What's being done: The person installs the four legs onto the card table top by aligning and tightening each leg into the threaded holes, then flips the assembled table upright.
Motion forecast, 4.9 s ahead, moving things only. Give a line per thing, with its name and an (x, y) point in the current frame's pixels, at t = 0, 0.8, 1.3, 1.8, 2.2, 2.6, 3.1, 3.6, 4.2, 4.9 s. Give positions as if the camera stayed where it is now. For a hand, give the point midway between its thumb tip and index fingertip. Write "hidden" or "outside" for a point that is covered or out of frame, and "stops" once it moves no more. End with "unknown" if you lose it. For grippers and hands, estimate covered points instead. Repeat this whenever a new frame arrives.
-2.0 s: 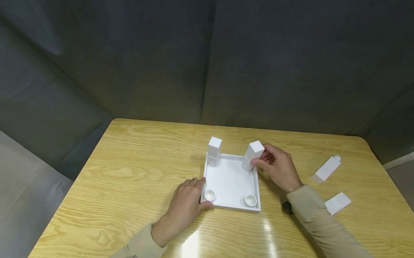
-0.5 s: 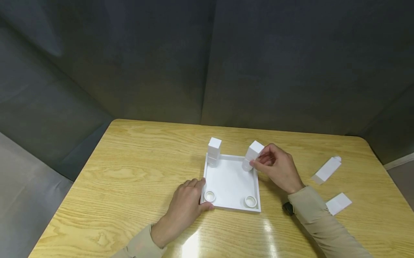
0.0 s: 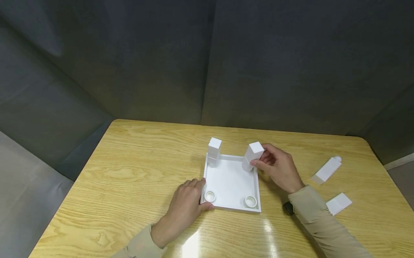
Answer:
right hand: (258, 156) (261, 157) (257, 155) (260, 154) (260, 155) (261, 155) (261, 156) (261, 156) (262, 155) (280, 165)

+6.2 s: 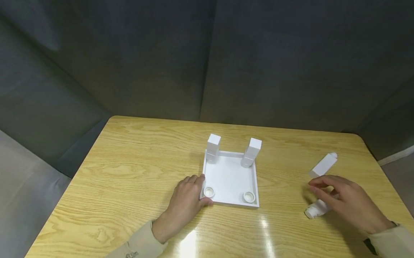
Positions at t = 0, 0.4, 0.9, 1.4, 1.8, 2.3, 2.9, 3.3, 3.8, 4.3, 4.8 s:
white square table leg: (322, 206) (322, 206) (322, 206) (323, 206) (323, 206) (323, 206) (321, 204) (318, 201) (307, 190) (293, 188) (283, 182)
right hand: (311, 183) (319, 192) (321, 201) (322, 202) (329, 202) (325, 197) (330, 199) (327, 201) (317, 193) (304, 191) (296, 185)

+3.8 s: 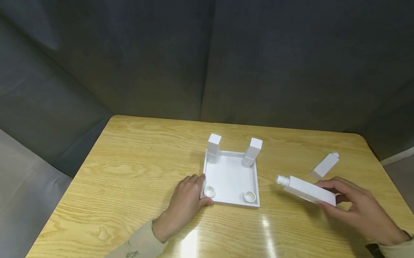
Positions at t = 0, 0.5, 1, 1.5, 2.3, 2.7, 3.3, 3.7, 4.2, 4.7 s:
white square table leg: (308, 191) (294, 188) (284, 182) (268, 177) (249, 172) (243, 174) (233, 178) (227, 182) (223, 183) (219, 183)
right hand: (319, 193) (305, 191) (296, 185) (283, 180) (265, 173) (256, 174) (240, 178) (234, 180) (228, 181) (224, 181)

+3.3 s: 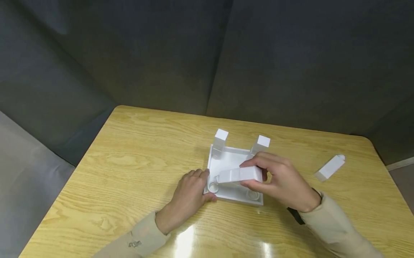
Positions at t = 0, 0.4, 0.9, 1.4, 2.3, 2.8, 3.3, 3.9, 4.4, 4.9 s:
white square table leg: (239, 176) (233, 179) (229, 180) (225, 180) (218, 180) stops
right hand: (246, 175) (240, 177) (233, 178) (229, 178) (222, 177) (213, 179) (220, 176) (220, 178) (224, 176) (220, 173)

